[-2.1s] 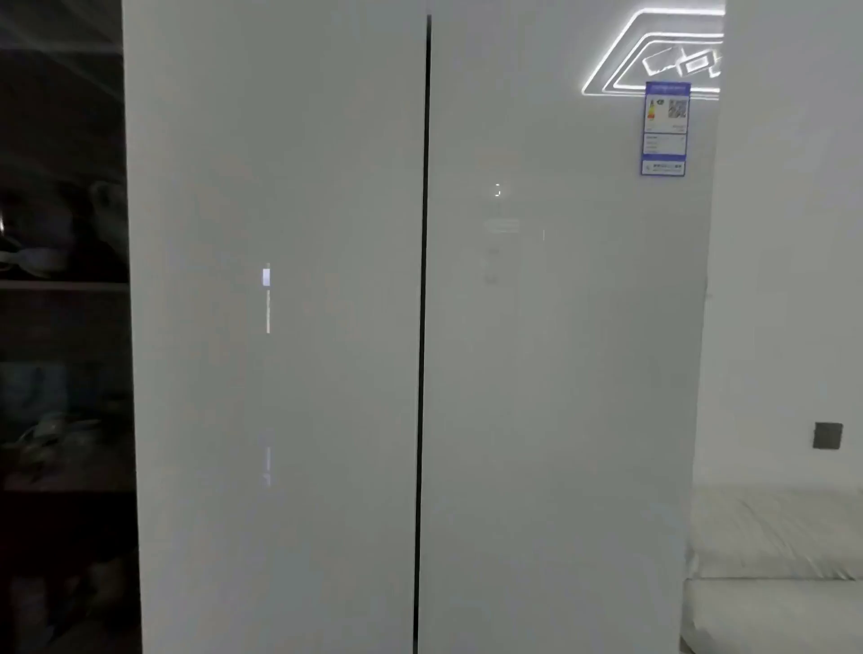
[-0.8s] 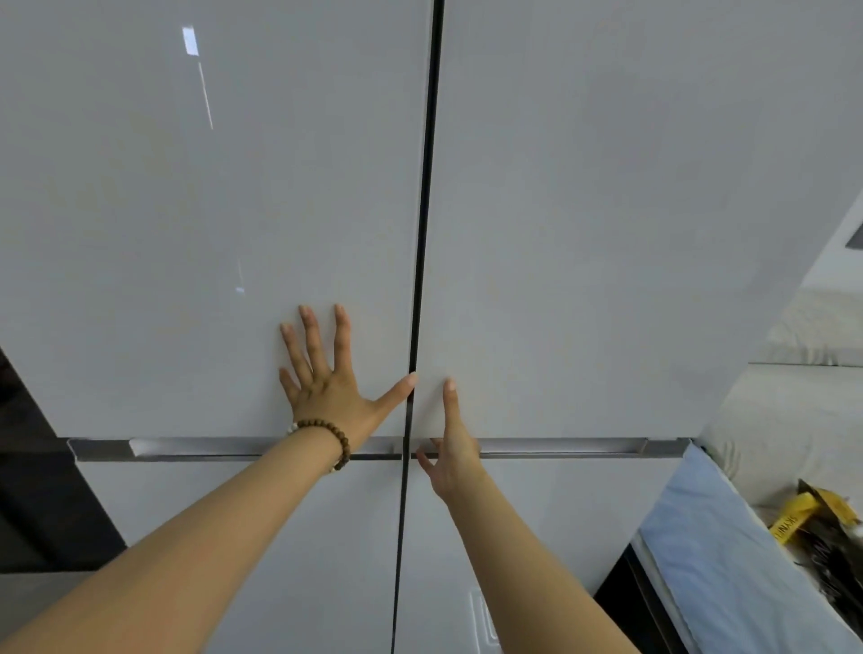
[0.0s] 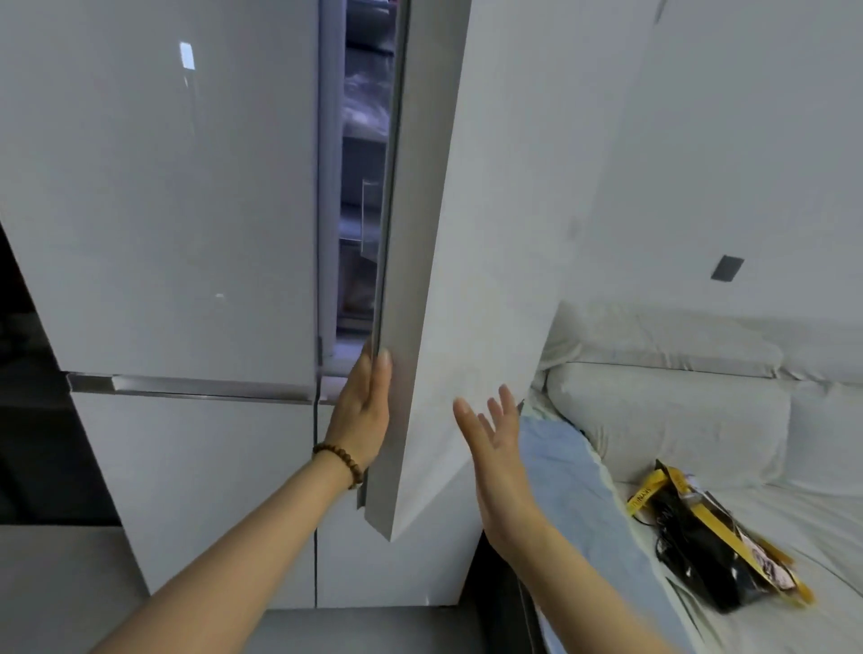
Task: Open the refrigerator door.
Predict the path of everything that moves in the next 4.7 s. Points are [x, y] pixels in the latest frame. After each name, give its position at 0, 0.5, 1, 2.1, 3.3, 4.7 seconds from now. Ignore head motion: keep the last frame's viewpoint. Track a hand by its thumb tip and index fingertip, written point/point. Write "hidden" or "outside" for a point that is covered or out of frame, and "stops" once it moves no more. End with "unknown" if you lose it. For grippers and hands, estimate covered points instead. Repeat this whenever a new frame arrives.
white right refrigerator door: [499, 229] [759, 203] [768, 181] [536, 348] stops
white left refrigerator door: [169, 196] [169, 196] [169, 196] [169, 196] [99, 247] outside
left hand: [382, 351]/[378, 330] [655, 290]/[617, 221] [817, 329]/[787, 266] [188, 356]/[169, 329] [208, 370]/[185, 332] outside
right hand: [453, 404]/[498, 375] [731, 381]/[831, 332] outside [299, 361]/[319, 369] [244, 418]/[261, 430] outside

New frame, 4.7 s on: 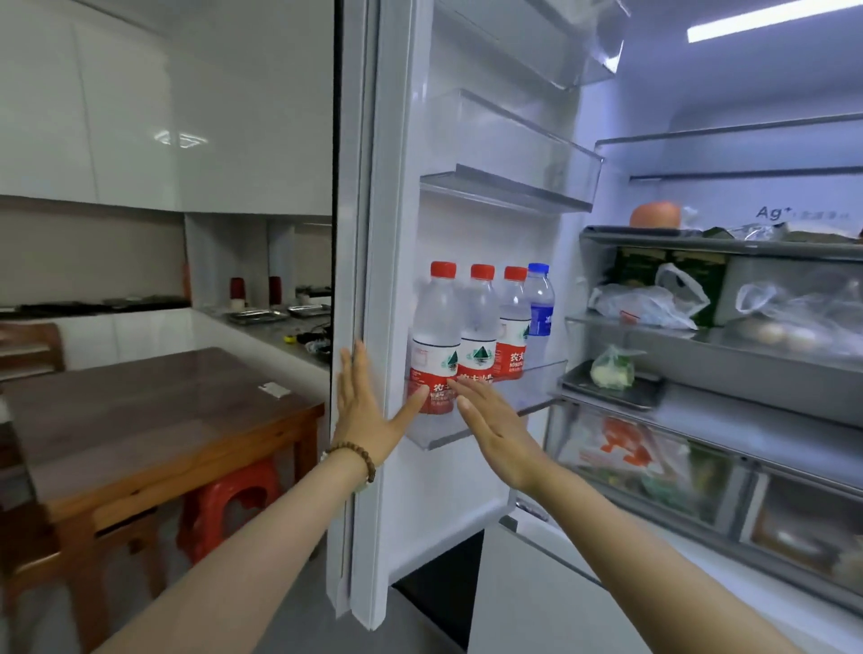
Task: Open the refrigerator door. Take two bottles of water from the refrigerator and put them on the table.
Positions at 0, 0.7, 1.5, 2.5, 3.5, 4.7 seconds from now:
left hand: [429, 390]/[357, 337] [587, 356]/[543, 294] unknown
right hand: [460, 398]/[449, 376] [733, 410]/[720, 347] unknown

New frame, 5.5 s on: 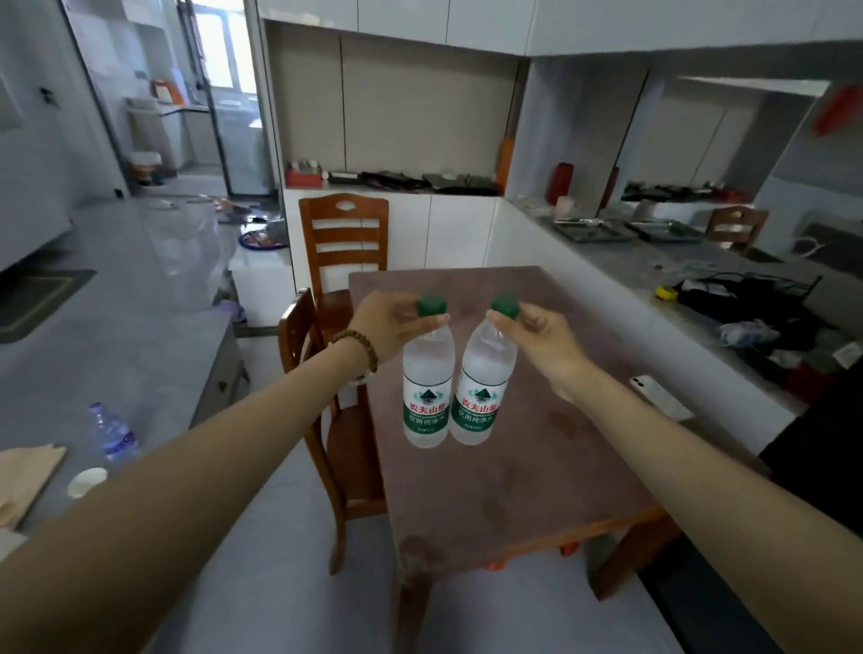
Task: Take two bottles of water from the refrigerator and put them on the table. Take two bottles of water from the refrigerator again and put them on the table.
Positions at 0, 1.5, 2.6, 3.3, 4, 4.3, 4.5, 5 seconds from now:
green-capped water bottle: [483, 373] [456, 397] hidden hidden hidden hidden hidden hidden
green-capped water bottle: [427, 375] [427, 392] hidden hidden hidden hidden hidden hidden
left hand: [445, 317]/[439, 308] [443, 357]/[435, 350] unknown
right hand: [489, 316]/[489, 303] [452, 363]/[454, 351] unknown

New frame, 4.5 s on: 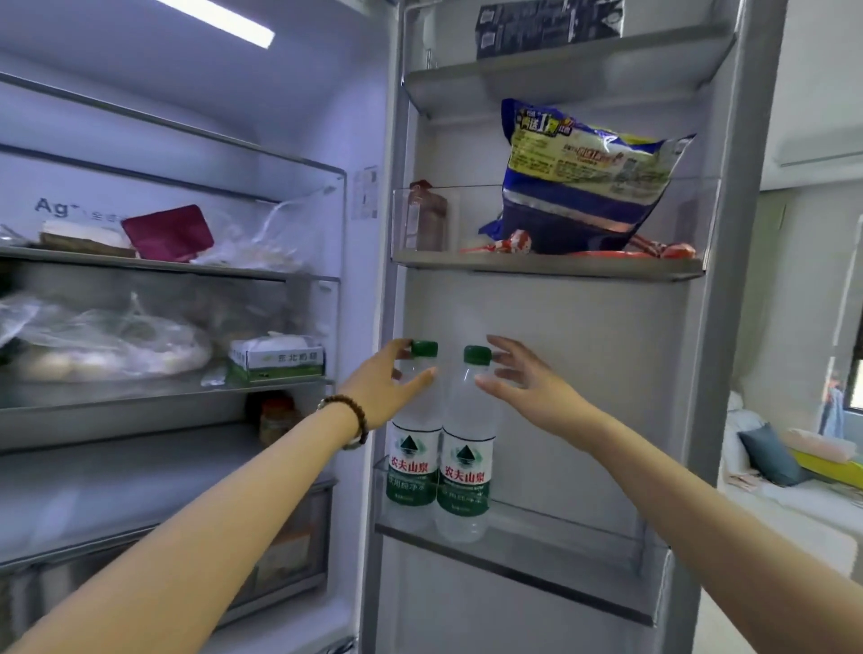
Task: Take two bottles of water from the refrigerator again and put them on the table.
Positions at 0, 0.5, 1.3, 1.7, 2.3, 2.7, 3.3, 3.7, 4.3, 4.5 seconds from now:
green-capped water bottle: [467, 445] [465, 447] [418, 378] hidden hidden hidden hidden hidden hidden hidden
green-capped water bottle: [414, 436] [413, 436] [317, 397] hidden hidden hidden hidden hidden hidden hidden
left hand: [438, 368]/[417, 341] [434, 357]/[439, 354] [332, 267]/[334, 255] unknown
right hand: [473, 373]/[484, 333] [463, 362]/[459, 364] [416, 255]/[392, 254] unknown

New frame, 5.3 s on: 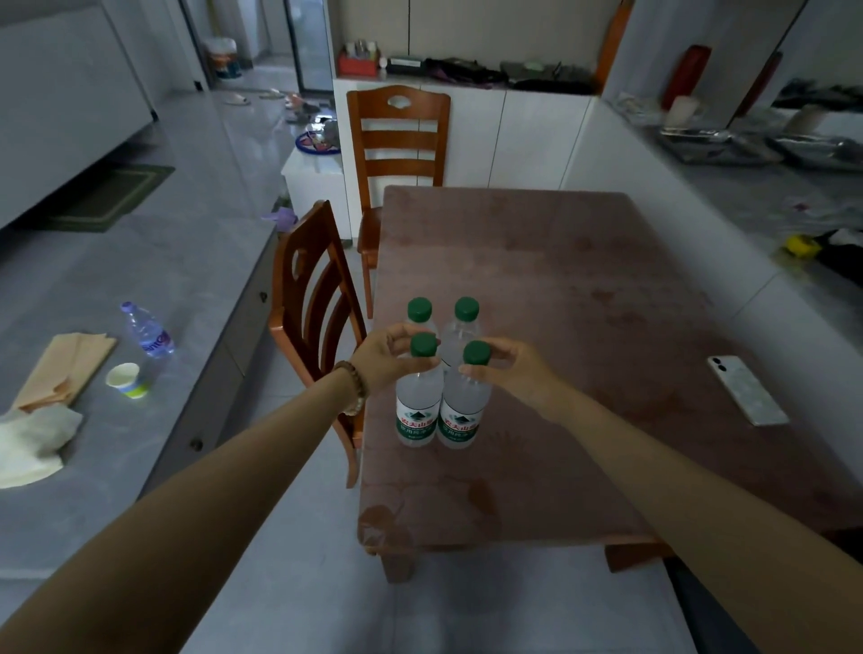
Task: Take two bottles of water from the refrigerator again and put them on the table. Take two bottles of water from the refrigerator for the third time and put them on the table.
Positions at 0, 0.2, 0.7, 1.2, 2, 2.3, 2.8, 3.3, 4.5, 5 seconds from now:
left hand: [435, 364]/[434, 342] [437, 361]/[437, 339] [605, 360]/[605, 317] unknown
right hand: [460, 370]/[461, 349] [460, 370]/[463, 345] [732, 463]/[791, 422] unknown

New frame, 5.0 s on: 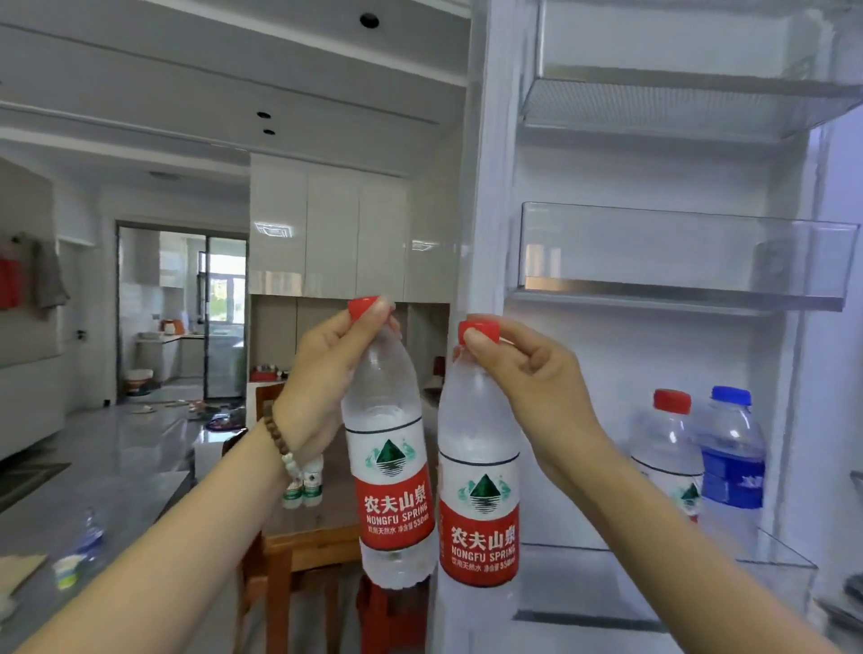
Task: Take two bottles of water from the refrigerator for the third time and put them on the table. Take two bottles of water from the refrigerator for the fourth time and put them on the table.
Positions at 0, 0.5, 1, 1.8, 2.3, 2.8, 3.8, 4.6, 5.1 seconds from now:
red-capped water bottle: [387, 445] [212, 440] [273, 427] [335, 428] [336, 448] [333, 456] [331, 461] hidden hidden
red-capped water bottle: [479, 472] [267, 450] [305, 426] [356, 429] [354, 446] [351, 459] [351, 461] hidden hidden
left hand: [388, 309]/[403, 324] [224, 354]/[236, 361] [283, 373]/[288, 373] [340, 402]/[342, 397] [341, 422]/[340, 419] [340, 430]/[339, 427] [337, 435]/[337, 431] [406, 419]/[420, 407] [382, 397]/[407, 364]
right hand: [476, 339]/[464, 316] [263, 366]/[272, 351] [298, 375]/[301, 366] [350, 402]/[354, 396] [350, 422]/[352, 416] [348, 434]/[349, 428] [346, 436]/[348, 431] [416, 431]/[444, 421] [353, 428]/[384, 387]

